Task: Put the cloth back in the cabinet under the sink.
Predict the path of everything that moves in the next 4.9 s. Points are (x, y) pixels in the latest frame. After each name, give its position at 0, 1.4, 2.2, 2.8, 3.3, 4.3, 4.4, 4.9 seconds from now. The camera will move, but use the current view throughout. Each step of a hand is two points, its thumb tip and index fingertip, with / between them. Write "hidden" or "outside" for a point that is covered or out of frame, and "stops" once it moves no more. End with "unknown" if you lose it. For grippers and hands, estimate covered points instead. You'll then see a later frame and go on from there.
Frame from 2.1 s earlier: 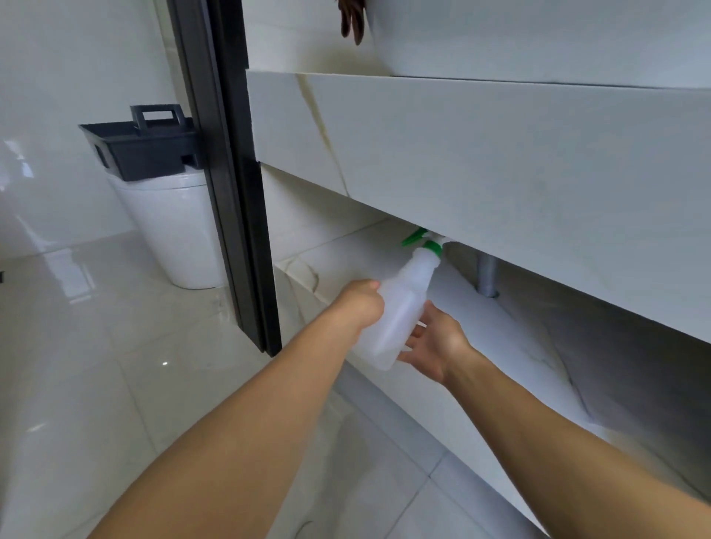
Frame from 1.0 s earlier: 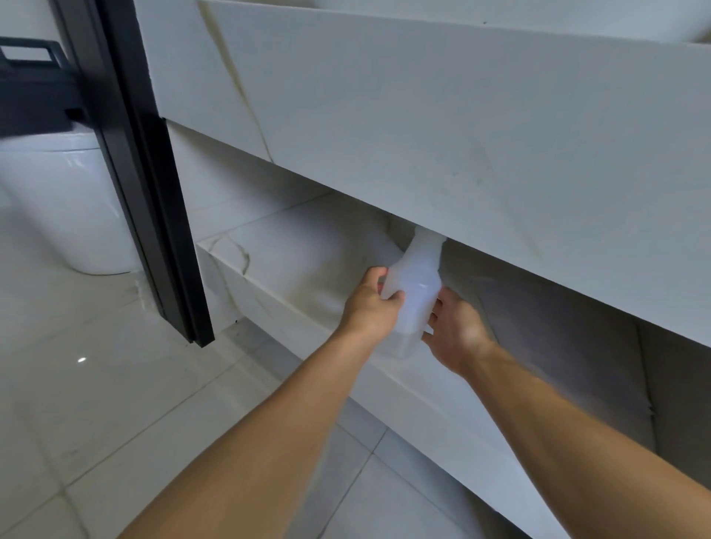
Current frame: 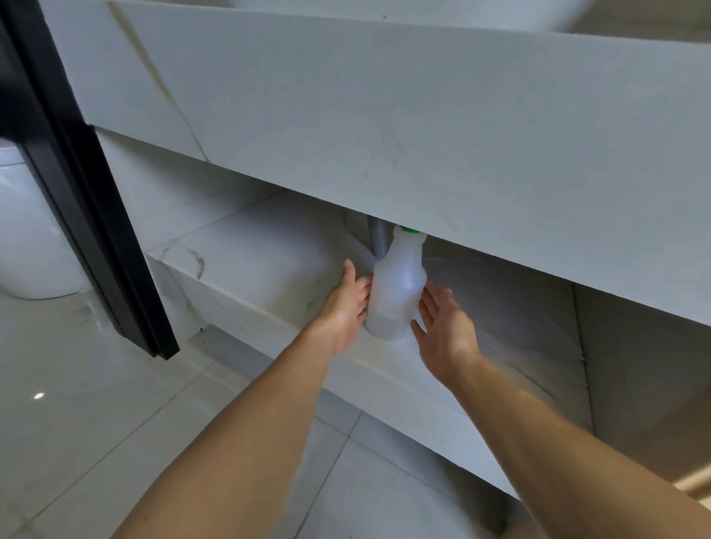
left hand: (351, 261)/(378, 276) (212, 228)/(256, 235) unknown
right hand: (439, 288)/(420, 276) (363, 291)/(346, 281) outside outside outside outside outside outside

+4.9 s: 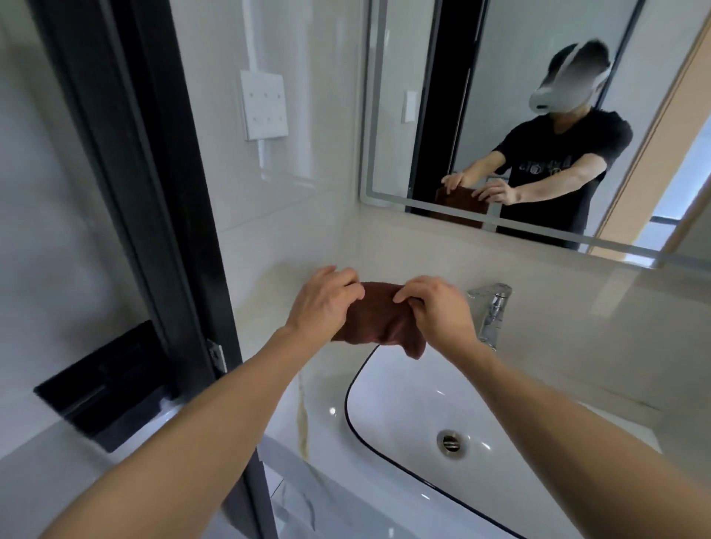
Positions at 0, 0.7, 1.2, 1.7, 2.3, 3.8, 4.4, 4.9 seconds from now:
brown cloth: (379, 317) (358, 373) outside outside outside (377, 528) stops
left hand: (335, 299)/(353, 302) (305, 356)/(324, 335) outside/(211, 534) outside outside (363, 495)/(379, 485) (355, 530)/(365, 520) (357, 522)/(361, 518)
right hand: (418, 301)/(396, 303) (414, 339)/(378, 319) (306, 525)/(272, 505) outside outside (398, 528)/(393, 505) outside (400, 537)/outside

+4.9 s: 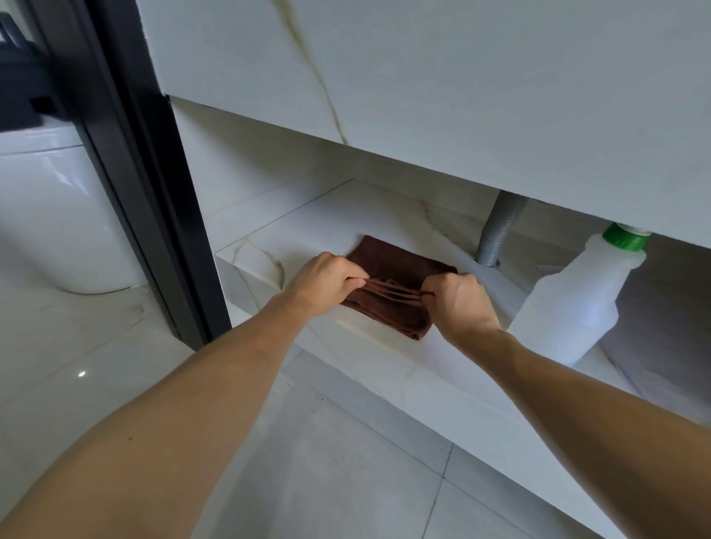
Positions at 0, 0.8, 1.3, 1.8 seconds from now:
left hand: (359, 280)/(365, 278) (392, 267)/(387, 245) (380, 259)/(370, 239) (378, 280)/(370, 254)
right hand: (437, 292)/(431, 303) (406, 285)/(438, 261) (413, 292)/(443, 265) (400, 313)/(429, 282)

